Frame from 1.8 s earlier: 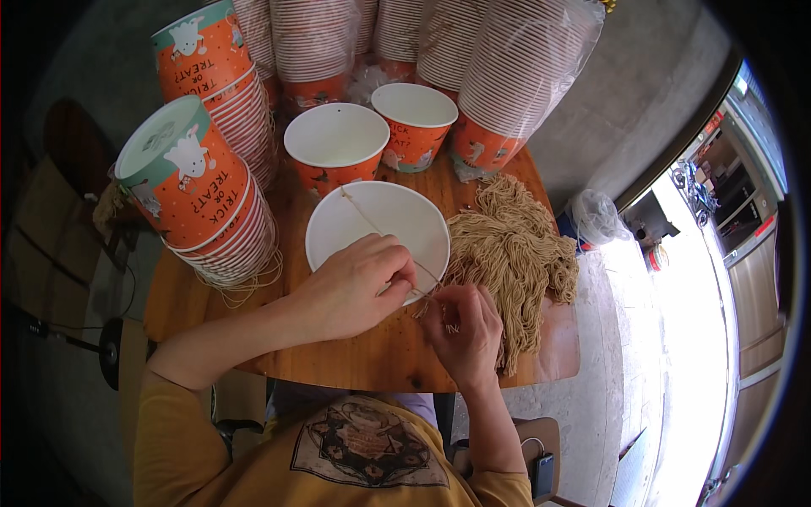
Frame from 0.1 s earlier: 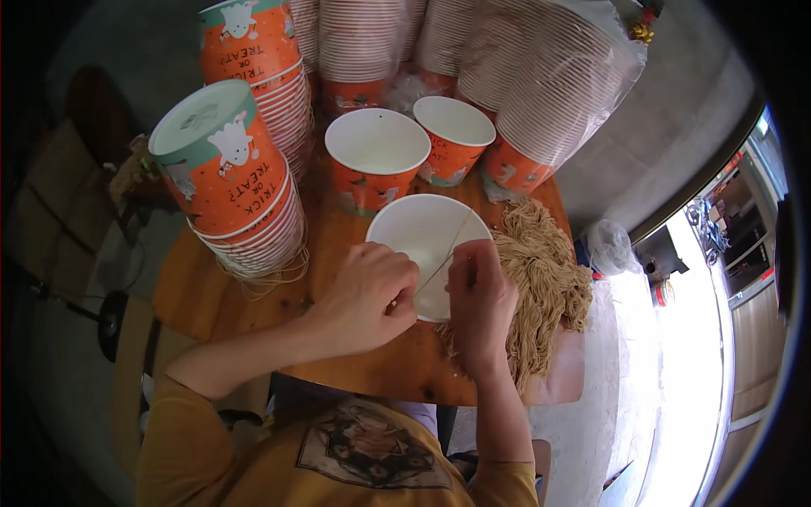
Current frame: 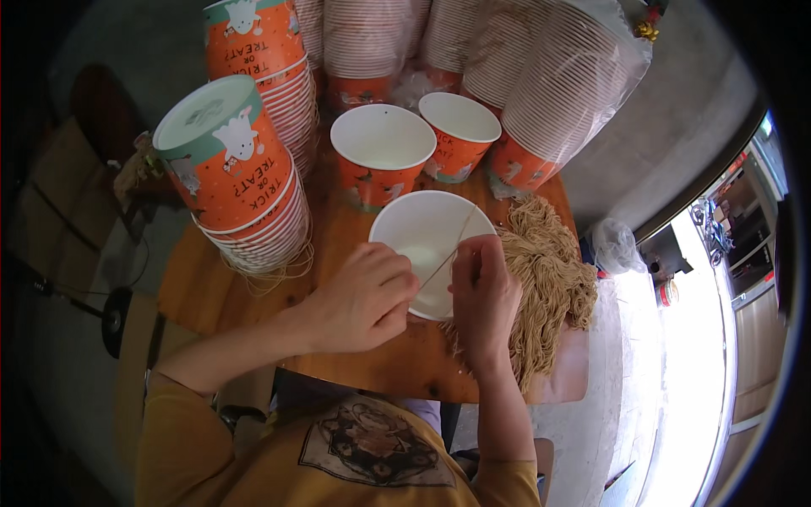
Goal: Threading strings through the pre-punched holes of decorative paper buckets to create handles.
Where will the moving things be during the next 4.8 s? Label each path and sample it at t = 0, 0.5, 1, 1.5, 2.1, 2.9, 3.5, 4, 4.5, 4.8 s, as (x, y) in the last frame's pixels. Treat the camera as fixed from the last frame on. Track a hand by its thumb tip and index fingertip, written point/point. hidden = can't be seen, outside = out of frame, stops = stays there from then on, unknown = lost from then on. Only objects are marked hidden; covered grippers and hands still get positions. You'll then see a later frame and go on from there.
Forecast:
orange paper bucket with twine handle: (432, 255) (402, 272) (158, 112) (222, 149) stops
orange Halloween paper bucket: (381, 153) (381, 153) (381, 153) (381, 153) (389, 191) (405, 212) (405, 212) (408, 211) (421, 243) (424, 243)
strand of twine: hidden hidden hidden hidden hidden (486, 317) (443, 295) (411, 310) (423, 295) (422, 290)
left hand: (401, 308)/(403, 297) (366, 295)/(381, 287) (51, 114)/(74, 70) (252, 263)/(259, 240) (384, 226)/(391, 220) (473, 332)/(479, 306) (408, 321)/(398, 321) (389, 260)/(397, 244) (407, 254)/(415, 247) (411, 264)/(427, 252)
right hand: (465, 254)/(470, 255) (465, 314)/(469, 291) (269, 114)/(267, 147) (341, 213)/(340, 220) (526, 321)/(523, 312) (496, 334)/(496, 323) (426, 332)/(422, 312) (418, 321)/(422, 316) (427, 302)/(432, 289) (431, 300)/(434, 284)

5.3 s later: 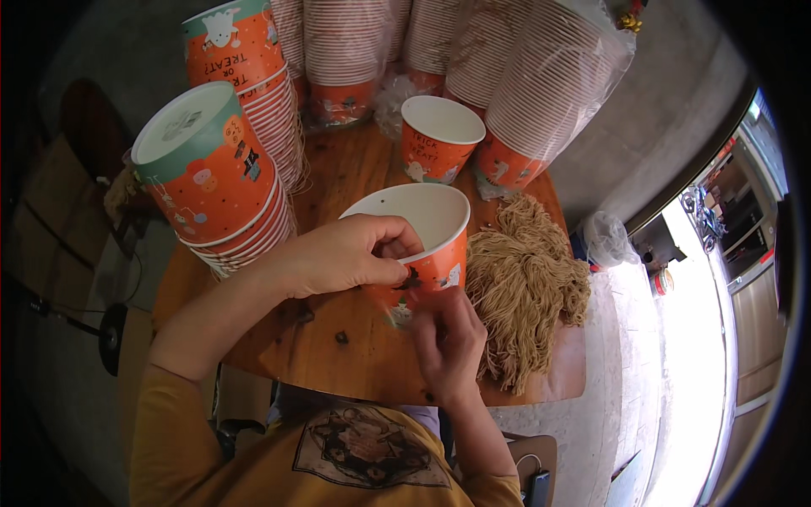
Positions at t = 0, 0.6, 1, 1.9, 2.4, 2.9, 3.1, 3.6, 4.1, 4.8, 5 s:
strand of twine: (417, 292) (428, 285) (426, 288) (405, 311) (432, 288) (431, 282) (443, 293) (435, 301) (449, 296) (464, 371) (456, 364)
left hand: (405, 277)/(419, 263) (411, 292)/(429, 271) (415, 299)/(432, 276) (406, 294)/(412, 275) (422, 284)/(427, 272) (430, 292)/(435, 278) (427, 291)/(429, 290) (432, 305)/(432, 298) (441, 304)/(437, 304) (442, 337)/(433, 330) (443, 338)/(434, 332)
right hand: (421, 316)/(425, 309) (440, 292)/(438, 308) (439, 291)/(438, 307) (389, 339)/(387, 332) (435, 298)/(445, 292) (442, 285)/(446, 285) (450, 310)/(458, 307) (443, 284)/(450, 276) (451, 281)/(456, 268) (469, 463)/(463, 467) (415, 480)/(449, 471)

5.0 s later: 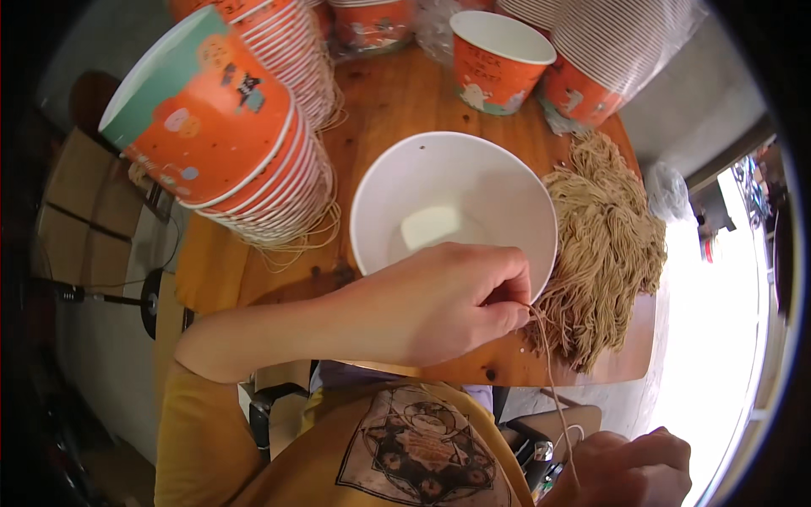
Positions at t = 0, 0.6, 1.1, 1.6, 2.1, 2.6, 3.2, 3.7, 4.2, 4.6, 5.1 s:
strand of twine: (551, 378) (558, 280) (551, 270) (549, 252) (545, 248) (559, 260) (559, 269) (545, 280) (555, 265) (538, 251) (539, 259)
left hand: (524, 319)/(511, 307) (535, 290)/(528, 283) (543, 269)/(534, 262) (540, 259)/(536, 252) (542, 276)/(543, 272) (552, 267)/(547, 269) (543, 272)/(544, 274) (544, 269)/(549, 260) (549, 260)/(569, 247) (534, 253)/(548, 226) (527, 261)/(523, 244)
right hand: outside (641, 325)/(647, 295) (553, 282)/(562, 265) (558, 256)/(557, 239) (552, 240)/(546, 229) (565, 276)/(553, 277) (553, 276)/(554, 280) (549, 285)/(550, 289) (555, 268)/(556, 252) (545, 258)/(546, 249) (546, 259)/(551, 254)

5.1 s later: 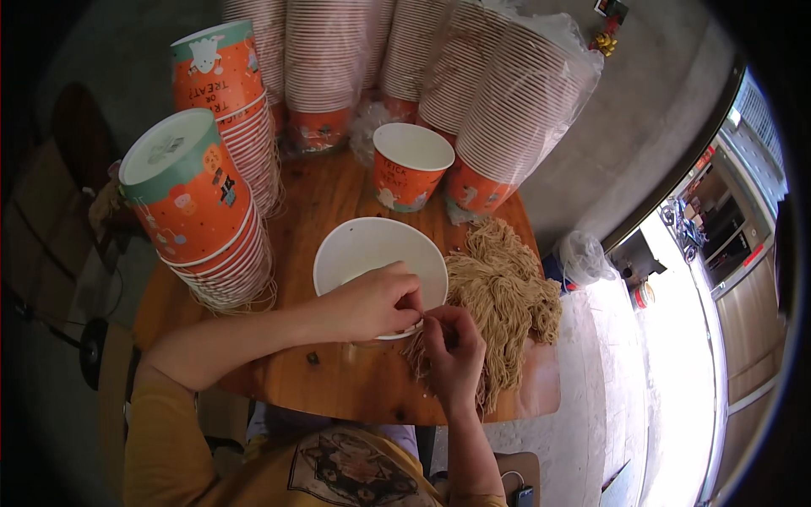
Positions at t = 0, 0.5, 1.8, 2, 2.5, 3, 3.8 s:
left hand: (412, 321)/(409, 310) (416, 312)/(421, 302) (413, 323)/(419, 313) (414, 322)/(415, 312) (407, 315)/(410, 301) (408, 317)/(409, 308) (411, 311)/(415, 291)

